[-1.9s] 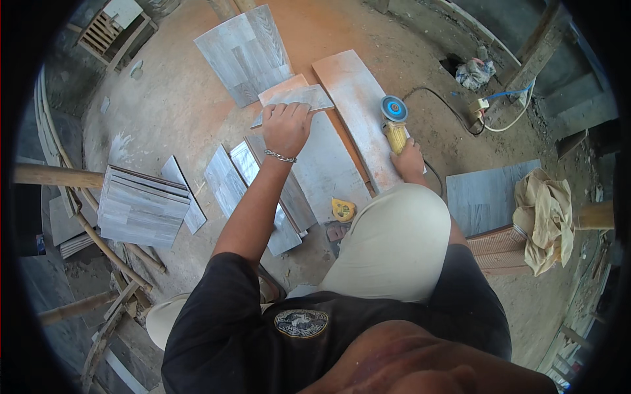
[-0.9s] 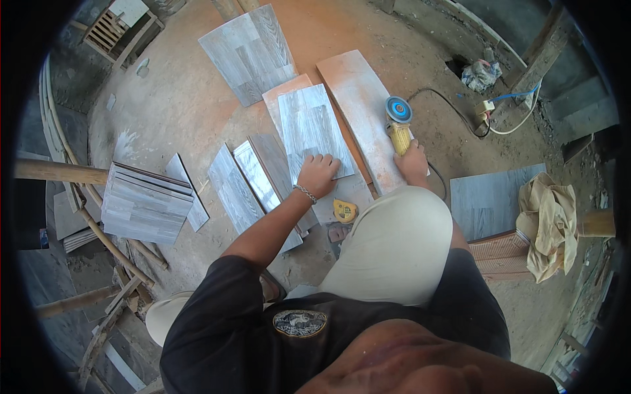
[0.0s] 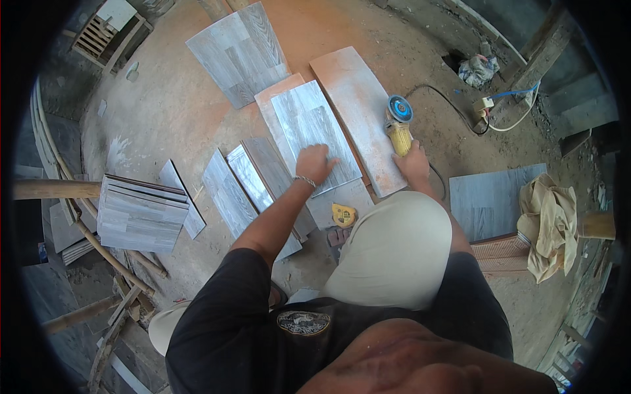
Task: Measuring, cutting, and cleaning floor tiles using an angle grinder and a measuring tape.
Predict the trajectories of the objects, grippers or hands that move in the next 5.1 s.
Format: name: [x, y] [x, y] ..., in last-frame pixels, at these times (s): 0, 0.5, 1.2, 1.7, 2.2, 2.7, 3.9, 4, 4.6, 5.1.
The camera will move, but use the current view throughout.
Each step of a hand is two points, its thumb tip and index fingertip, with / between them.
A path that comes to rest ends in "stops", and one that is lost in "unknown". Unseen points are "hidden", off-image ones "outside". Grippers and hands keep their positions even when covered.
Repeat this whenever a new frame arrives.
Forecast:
yellow angle grinder with blue disc: [399, 130] [401, 133] [398, 136] [358, 120] [335, 115] [323, 112] [320, 120] [319, 119] [320, 119] [318, 112]
half-size grey wood-look tile: [315, 137] [315, 135] [310, 126] [310, 98] [310, 98] [310, 98] [309, 124] [307, 125] [307, 131] [311, 138]
left hand: [336, 160]/[324, 153] [281, 106]/[272, 99] [290, 160]/[286, 140] [335, 170]/[331, 152] [342, 169]/[334, 158] [317, 109]/[320, 112] [296, 169]/[305, 130] stops
right hand: [397, 157]/[413, 147] [397, 158]/[414, 148] [388, 153]/[394, 148] [349, 133]/[352, 130] [327, 127]/[334, 121] [317, 127]/[333, 120] [314, 131]/[333, 125] [313, 130]/[332, 123] [314, 131]/[332, 123] [313, 125]/[331, 116]

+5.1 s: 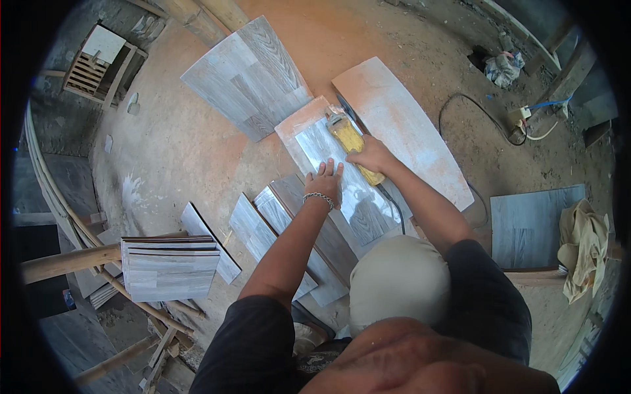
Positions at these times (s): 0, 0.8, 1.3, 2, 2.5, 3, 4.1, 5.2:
yellow angle grinder with blue disc: [352, 143] [413, 156] [415, 165] [435, 143] [436, 143] [435, 144] [438, 159] [438, 159]
half-size grey wood-look tile: [353, 183] [353, 183] [353, 183] [356, 177] [355, 177] [308, 267] [174, 272] [176, 285]
narrow grey wood-look tile strip: [255, 230] [255, 230] [255, 230] [255, 230] [255, 230] [255, 230] [255, 230] [274, 244]
left hand: [335, 211]/[340, 166] [414, 214]/[408, 209] [425, 221]/[412, 218] [337, 139]/[315, 118] [346, 113]/[336, 93] [268, 238]/[263, 219] [142, 270]/[138, 261] [248, 190]/[241, 191]
right hand: [349, 160]/[366, 144] [409, 164]/[403, 161] [410, 171]/[406, 169] [431, 169]/[450, 158] [432, 170]/[449, 157] [429, 167]/[447, 148] [473, 159]/[481, 140] [467, 229]/[480, 220]

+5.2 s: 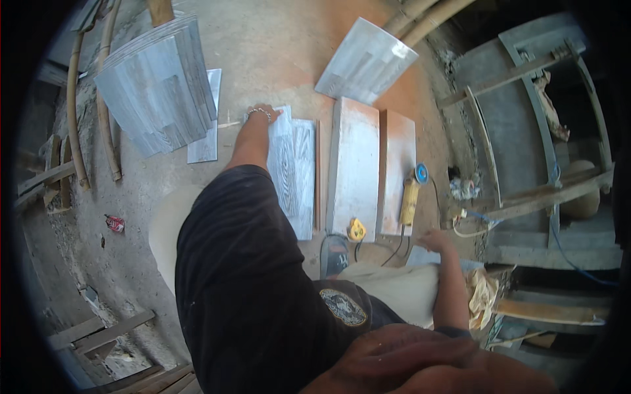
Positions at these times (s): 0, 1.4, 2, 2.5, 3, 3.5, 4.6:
narrow grey wood-look tile strip: [281, 161] [186, 107] [177, 98] [182, 92] [175, 93] stops
left hand: [283, 110]/[268, 106] [178, 50]/[153, 63] [169, 43]/[150, 54] [157, 59]/[150, 41] [285, 128]/[272, 119] [321, 199]/[306, 197] [313, 203]/[297, 198]

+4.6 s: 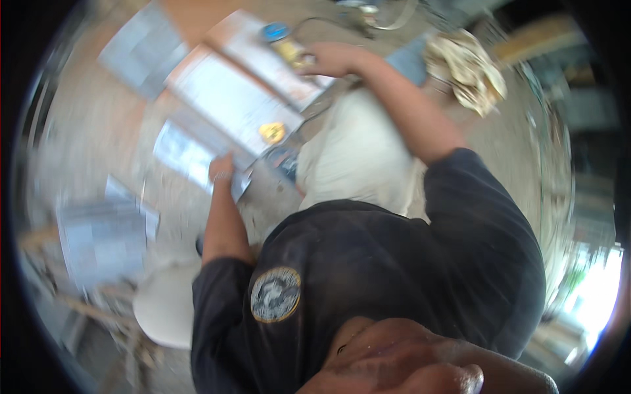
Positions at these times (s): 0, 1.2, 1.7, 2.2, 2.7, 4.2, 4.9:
beige cloth: [465, 69] [465, 69] [465, 69] [465, 69] hidden [357, 14] [141, 194]
left hand: [232, 152]/[224, 162] [227, 154]/[226, 165] [234, 151]/[231, 159] [232, 152]/[231, 161] [229, 151]/[226, 162] [240, 100]/[204, 84] [103, 196]/[91, 216]
right hand: [304, 72]/[311, 59] [453, 112]/[460, 104] [460, 93]/[471, 86] [466, 111]/[472, 99] [461, 112]/[469, 99] outside [355, 29]/[358, 17]

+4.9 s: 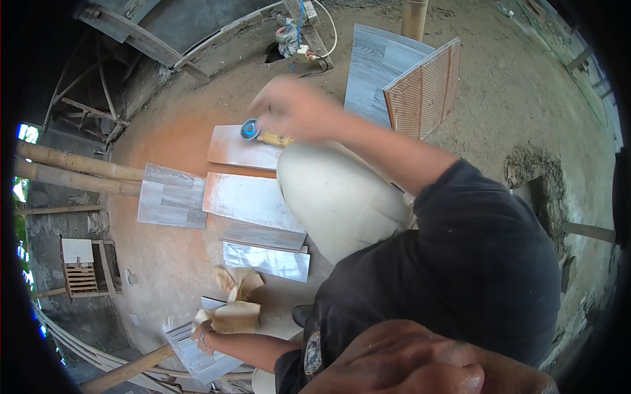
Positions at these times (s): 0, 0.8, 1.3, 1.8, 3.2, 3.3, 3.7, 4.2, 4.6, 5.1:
beige cloth: [232, 303] [241, 316] [244, 316] [246, 316] stops
large grey tile with terracotta back: [425, 94] [423, 104] [424, 109] [422, 106] [412, 68] [351, 58] [178, 141] [186, 217] [219, 209] [235, 202]
left hand: [201, 318]/[198, 333] [258, 276]/[259, 283] [265, 277]/[269, 281] [267, 273]/[273, 279] [273, 274]/[275, 276] [278, 269]/[279, 271] [273, 274]/[274, 276] [276, 294]/[277, 296] [246, 279]/[250, 279] [242, 243]/[245, 240]
right hand: [274, 124]/[269, 109] [433, 78]/[429, 60] [442, 79]/[435, 61] [444, 76]/[435, 56] outside outside [140, 93]/[141, 76] [189, 186]/[187, 184] [234, 194]/[226, 195] [257, 197]/[249, 197]

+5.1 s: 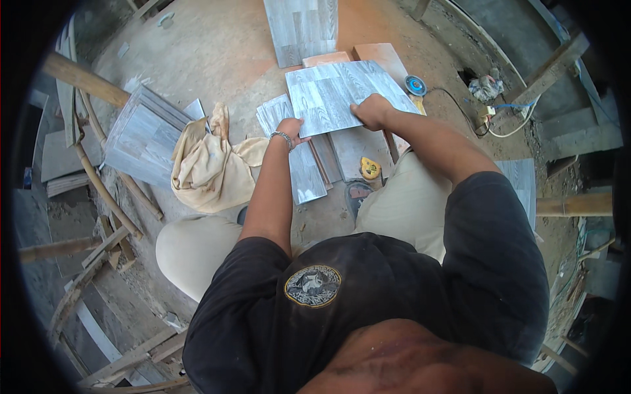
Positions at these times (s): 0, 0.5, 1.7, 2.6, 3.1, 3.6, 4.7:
large grey tile with terracotta back: [349, 96] [349, 97] [349, 98] [349, 97] [335, 78] [351, 76] [362, 94]
left hand: [303, 118]/[305, 120] [304, 120]/[307, 121] [304, 121]/[306, 122] [304, 121]/[307, 121] [312, 87]/[329, 83] [314, 89]/[332, 85] [307, 87]/[314, 94]
right hand: [367, 119]/[362, 110] [369, 125]/[373, 120] [369, 125]/[371, 121] [369, 126]/[372, 122] [381, 92]/[399, 80] [373, 76]/[372, 88] [380, 56]/[371, 49]

